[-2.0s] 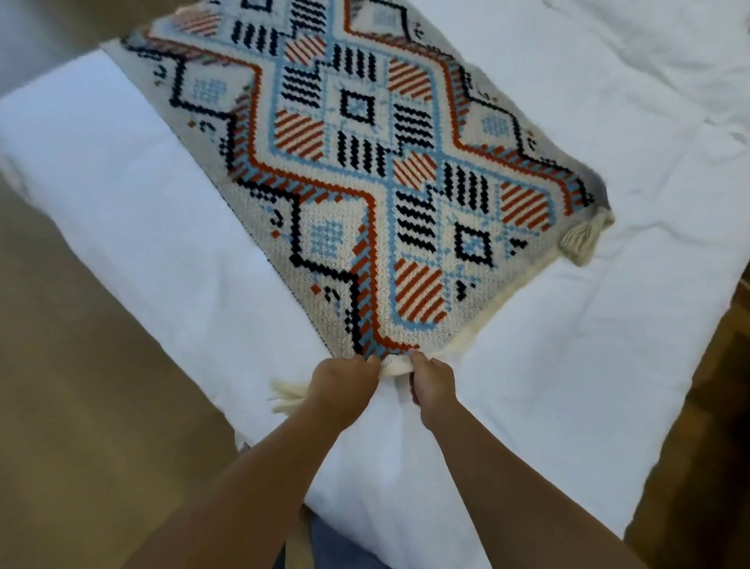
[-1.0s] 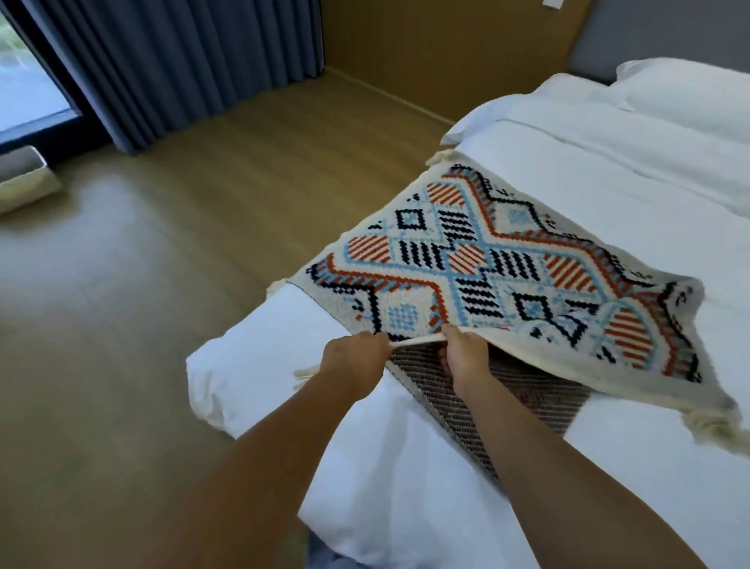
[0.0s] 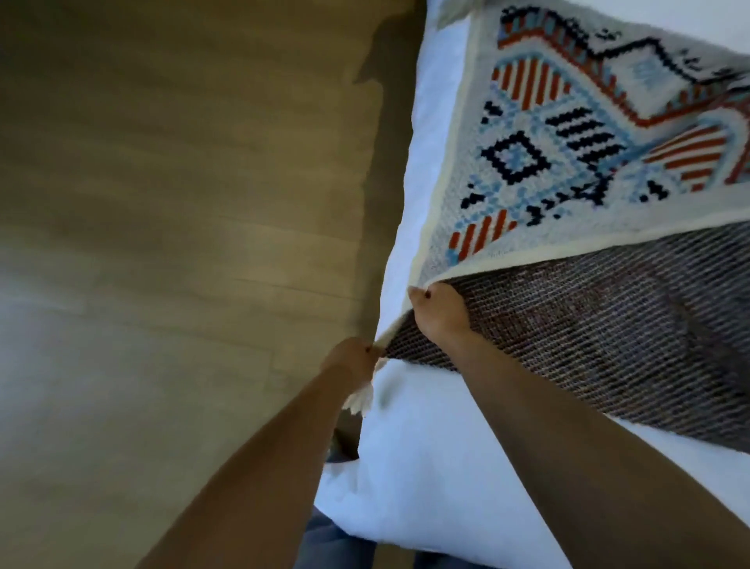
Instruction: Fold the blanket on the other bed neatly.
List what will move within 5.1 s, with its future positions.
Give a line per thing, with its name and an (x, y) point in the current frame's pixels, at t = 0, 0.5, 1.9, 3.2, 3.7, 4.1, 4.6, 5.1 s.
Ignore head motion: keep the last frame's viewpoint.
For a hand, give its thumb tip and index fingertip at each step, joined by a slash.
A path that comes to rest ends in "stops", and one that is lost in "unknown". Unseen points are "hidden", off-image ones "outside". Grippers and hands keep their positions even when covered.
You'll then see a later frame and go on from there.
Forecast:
patterned knit blanket with tassels: (598, 241) (588, 247) (613, 189) (607, 73) (589, 82) (590, 77) (594, 102) (588, 171)
left hand: (377, 344)/(365, 361) (391, 345)/(386, 353) (684, 172)/(679, 182) (520, 11)/outside (467, 7)/(467, 5) outside (467, 58)/(495, 71) (468, 127)/(473, 138)
right hand: (412, 282)/(420, 301) (403, 283)/(416, 304) (698, 192)/(677, 208) (496, 25)/(505, 34) (453, 38)/(459, 53) (456, 46)/(465, 56) (463, 95)/(468, 94) (447, 171)/(450, 177)

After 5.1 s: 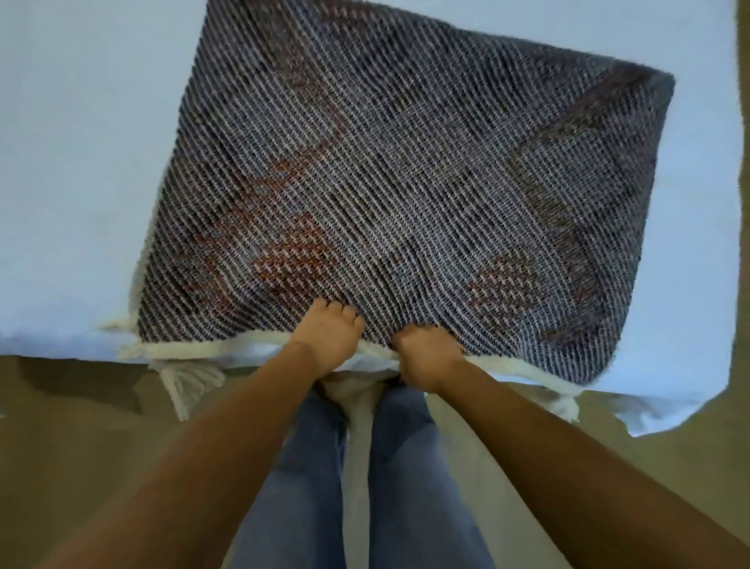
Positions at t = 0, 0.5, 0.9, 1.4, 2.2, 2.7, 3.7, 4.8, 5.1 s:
patterned knit blanket with tassels: (404, 194) (406, 189) (433, 195) (467, 200) (512, 177) (484, 163) (289, 163) (263, 189) (262, 187)
left hand: (348, 328)/(350, 315) (459, 326)/(450, 308) (571, 348)/(555, 319) (555, 354)/(552, 342) (644, 256)/(617, 210) (631, 195)/(615, 189) (186, 105)/(187, 110) (142, 316)/(138, 309) (163, 271)/(148, 256)
right hand: (407, 350)/(403, 340) (538, 329)/(546, 326) (582, 337)/(586, 358) (602, 363)/(596, 377) (621, 291)/(627, 310) (609, 274)/(617, 287) (162, 206)/(188, 201) (104, 374)/(116, 352) (201, 307)/(208, 317)

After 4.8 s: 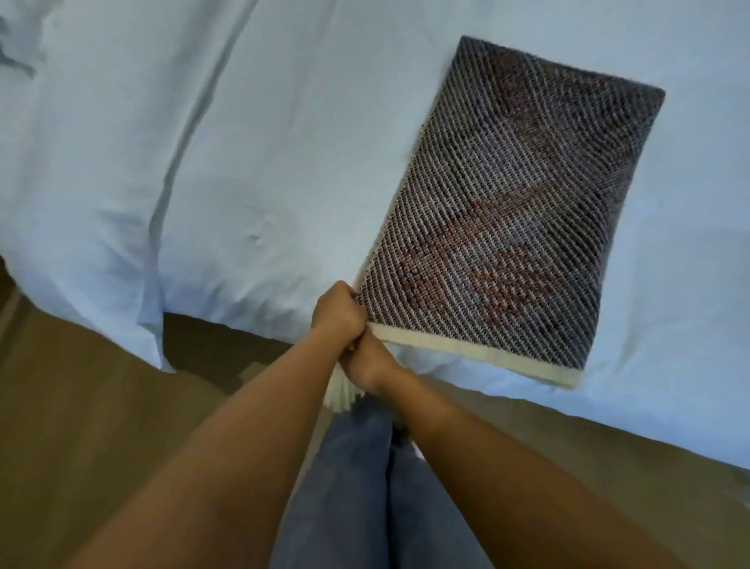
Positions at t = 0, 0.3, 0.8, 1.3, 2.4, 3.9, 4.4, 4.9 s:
patterned knit blanket with tassels: (504, 211) (510, 210) (504, 205) (503, 192) (508, 161) (514, 169) (518, 169) (506, 170)
left hand: (360, 302)/(351, 296) (399, 266)/(378, 253) (495, 110)/(486, 80) (521, 63)/(490, 60) (527, 63)/(551, 29) (461, 251)/(431, 216) (517, 108)/(502, 64) (516, 89)/(501, 57)
right hand: (335, 346)/(335, 329) (430, 302)/(431, 312) (554, 156)/(553, 163) (532, 85)/(560, 91) (570, 65)/(604, 47) (534, 277)/(558, 248) (567, 139)/(593, 97) (551, 115)/(589, 60)

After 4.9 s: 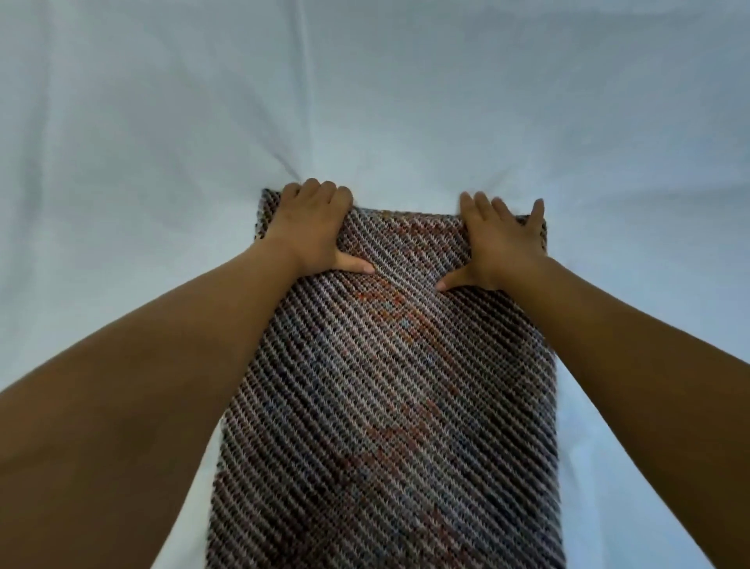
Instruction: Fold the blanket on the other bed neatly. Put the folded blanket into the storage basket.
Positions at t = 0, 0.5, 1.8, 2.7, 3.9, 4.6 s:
patterned knit blanket with tassels: (393, 393) (391, 464) outside outside hidden hidden
left hand: (374, 271)/(345, 206) (351, 283)/(309, 250) (370, 527)/(341, 461) outside/(206, 562) unknown
right hand: (435, 286)/(466, 190) (505, 278)/(527, 257) (374, 551)/(389, 475) outside/(466, 519) unknown

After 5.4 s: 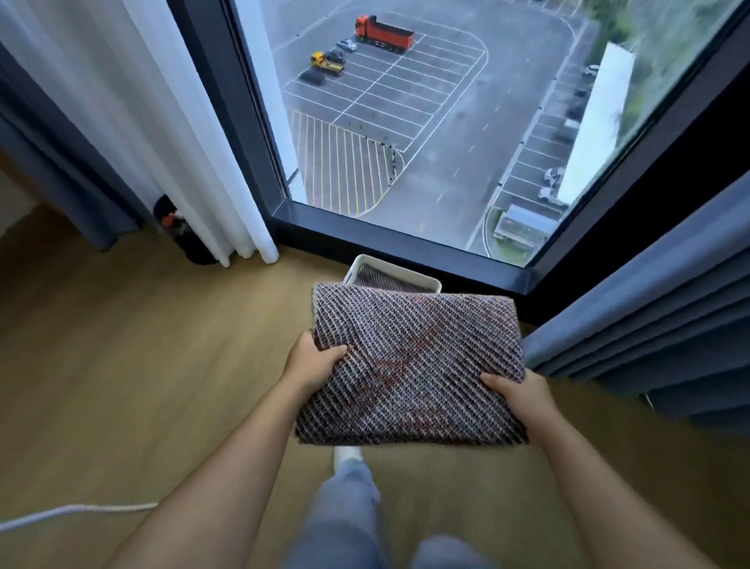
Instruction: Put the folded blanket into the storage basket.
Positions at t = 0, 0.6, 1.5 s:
patterned knit blanket with tassels: (414, 367) (434, 251) (394, 288)
left hand: (345, 344)/(328, 336) (388, 239)/(384, 234) (380, 297)/(379, 271)
right hand: (479, 377)/(488, 365) (462, 271)/(472, 274) (406, 301)/(430, 285)

